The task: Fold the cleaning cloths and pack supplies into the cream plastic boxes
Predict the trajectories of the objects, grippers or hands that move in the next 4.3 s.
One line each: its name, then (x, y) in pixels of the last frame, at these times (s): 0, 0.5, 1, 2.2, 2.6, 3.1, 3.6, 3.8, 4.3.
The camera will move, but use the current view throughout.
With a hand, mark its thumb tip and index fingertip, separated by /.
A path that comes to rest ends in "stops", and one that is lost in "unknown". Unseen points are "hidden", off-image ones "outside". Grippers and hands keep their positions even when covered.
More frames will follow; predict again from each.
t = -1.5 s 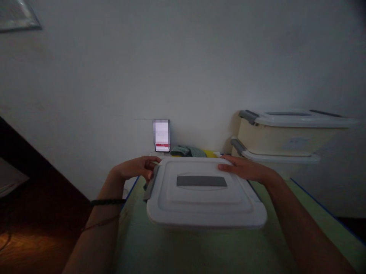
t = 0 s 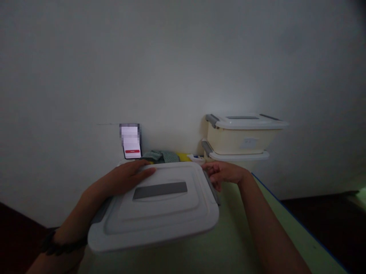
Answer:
left hand: (155, 169)/(154, 167) (165, 209)/(175, 181) (172, 207)/(179, 181) unknown
right hand: (210, 183)/(197, 174) (207, 179)/(197, 173) (206, 180)/(194, 171) (197, 180)/(194, 179) (198, 180)/(197, 179) (180, 192)/(178, 177) (173, 194)/(181, 186) (170, 194)/(181, 186) (169, 195)/(181, 185)

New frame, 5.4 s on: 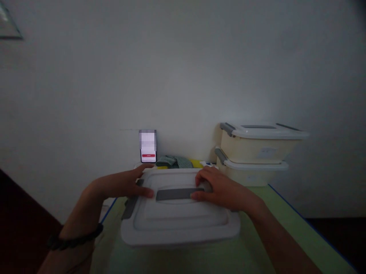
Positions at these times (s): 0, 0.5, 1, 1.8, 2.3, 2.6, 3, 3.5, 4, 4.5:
cream plastic box with white lid: (180, 208) (178, 207) (244, 208) (281, 219) (279, 217) (279, 217) (279, 217) (279, 217) (279, 217) (288, 233)
cream plastic box with white lid: (250, 173) (250, 173) (250, 173) (250, 173) (257, 163) (254, 162) (265, 146) (335, 139) (363, 196) (348, 195)
cream plastic box with grey latches: (259, 148) (259, 148) (259, 148) (259, 148) (253, 144) (252, 144) (263, 124) (315, 94) (332, 136) (332, 131)
white box lid with grey handle: (261, 129) (261, 129) (261, 129) (261, 129) (255, 125) (254, 125) (268, 94) (321, 54) (342, 86) (347, 84)
left hand: (152, 193)/(155, 170) (131, 195)/(152, 178) (189, 183)/(198, 171) (243, 176)/(234, 168) (236, 157)/(218, 148) (237, 157)/(219, 148) (243, 146)/(221, 129) (281, 133)/(238, 116) unknown
right hand: (193, 196)/(198, 188) (221, 183)/(217, 172) (291, 179)/(274, 163) (314, 174)/(304, 165) (271, 158)/(269, 151) (267, 156)/(264, 147) (278, 137)/(278, 126) outside/(326, 108) outside/(365, 145) outside/(343, 163)

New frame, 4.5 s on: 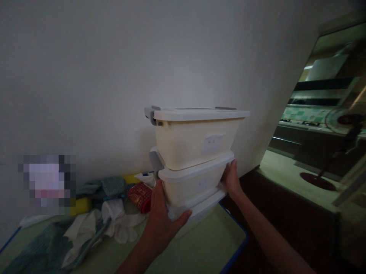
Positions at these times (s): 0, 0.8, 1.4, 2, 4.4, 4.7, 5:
cream plastic box with white lid: (197, 214) (185, 186) (178, 177) (177, 175) (169, 178) stops
cream plastic box with white lid: (196, 183) (184, 158) (178, 151) stops
cream plastic box with grey latches: (197, 140) (186, 127) (179, 124) (178, 125) (102, 183) (100, 193) (103, 197)
white box lid with grey handle: (197, 112) (186, 109) (179, 108) (178, 109) (105, 154) (103, 180) (106, 183)
left hand: (185, 208)/(161, 179) (176, 178)/(159, 155) (166, 168)/(156, 153) (165, 165)/(157, 154) unknown
right hand: (236, 159)/(215, 154) (210, 148)/(200, 153) (195, 147)/(196, 145) (194, 149)/(195, 146) (148, 141)/(146, 144) (134, 159)/(146, 146) (137, 159)/(146, 148)

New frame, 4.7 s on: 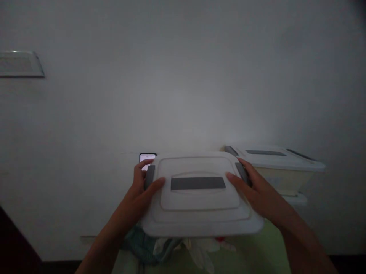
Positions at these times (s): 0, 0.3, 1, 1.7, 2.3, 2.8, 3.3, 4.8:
cream plastic box with grey latches: (200, 202) (200, 206) (196, 226) (199, 230) (192, 245) (186, 249) (186, 251) (178, 247)
white box lid with grey handle: (199, 186) (199, 190) (195, 209) (198, 211) (191, 223) (186, 225) (186, 223) (179, 219)
left hand: (161, 174)/(151, 161) (161, 177)/(155, 162) (158, 190)/(156, 182) (158, 190)/(160, 180) (154, 189)/(159, 182) (154, 194)/(158, 196) (151, 196)/(152, 188) (168, 203)/(168, 190)
right hand: (230, 172)/(234, 158) (231, 173)/(232, 161) (226, 188)/(222, 191) (205, 195)/(200, 184) (191, 228)/(182, 204) (189, 225)/(189, 218) (191, 225)/(192, 214) (192, 206)/(190, 204)

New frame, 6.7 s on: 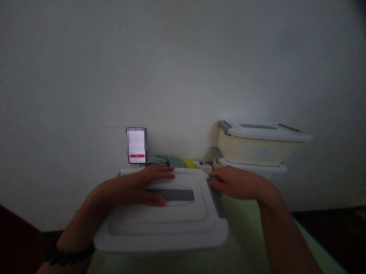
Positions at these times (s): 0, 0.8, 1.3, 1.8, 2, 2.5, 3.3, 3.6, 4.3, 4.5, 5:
cream plastic box with grey latches: (165, 216) (165, 215) (166, 217) (166, 217) (166, 217) (166, 216) (163, 221) (167, 220) (162, 233) stops
white box lid with grey handle: (167, 199) (167, 199) (167, 200) (167, 200) (167, 200) (166, 200) (168, 204) (170, 202) (173, 166) (170, 157) (181, 158)
left hand: (163, 203)/(174, 176) (164, 201)/(173, 177) (163, 201)/(173, 175) (164, 201)/(173, 176) (164, 201)/(175, 176) (163, 200)/(174, 176) (165, 205)/(168, 174) (164, 202)/(168, 173) (135, 142)/(137, 132) (124, 134)/(125, 122) (137, 147)/(144, 139)
right hand: (210, 182)/(215, 194) (208, 183)/(214, 191) (209, 182)/(211, 189) (208, 181)/(210, 190) (209, 181)/(208, 189) (208, 187)/(195, 184) (175, 197)/(184, 195) (174, 178)/(179, 187) (195, 155)/(196, 153) (204, 150)/(216, 125) (215, 143)/(213, 137)

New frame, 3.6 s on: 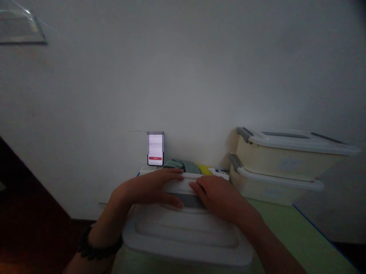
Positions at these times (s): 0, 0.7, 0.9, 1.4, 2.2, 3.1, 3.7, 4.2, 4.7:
cream plastic box with grey latches: (186, 225) (184, 237) stops
white box lid with grey handle: (186, 207) (191, 171) (189, 162) (200, 164) (202, 166) (193, 167) (205, 174) (213, 180) (227, 201)
left hand: (182, 206)/(184, 177) (158, 146)/(159, 137) (150, 139)/(150, 128) (160, 150)/(165, 144) (164, 157)/(170, 153) (160, 150)/(158, 145) (174, 145)/(166, 144) (178, 146)/(171, 144) unknown
right hand: (191, 184)/(195, 193) (214, 161)/(215, 160) (224, 157)/(237, 132) (236, 151)/(233, 144) (236, 150)/(232, 158) (222, 161)/(225, 142) (210, 175)/(212, 179) (217, 176)/(230, 200) (227, 172)/(239, 191)

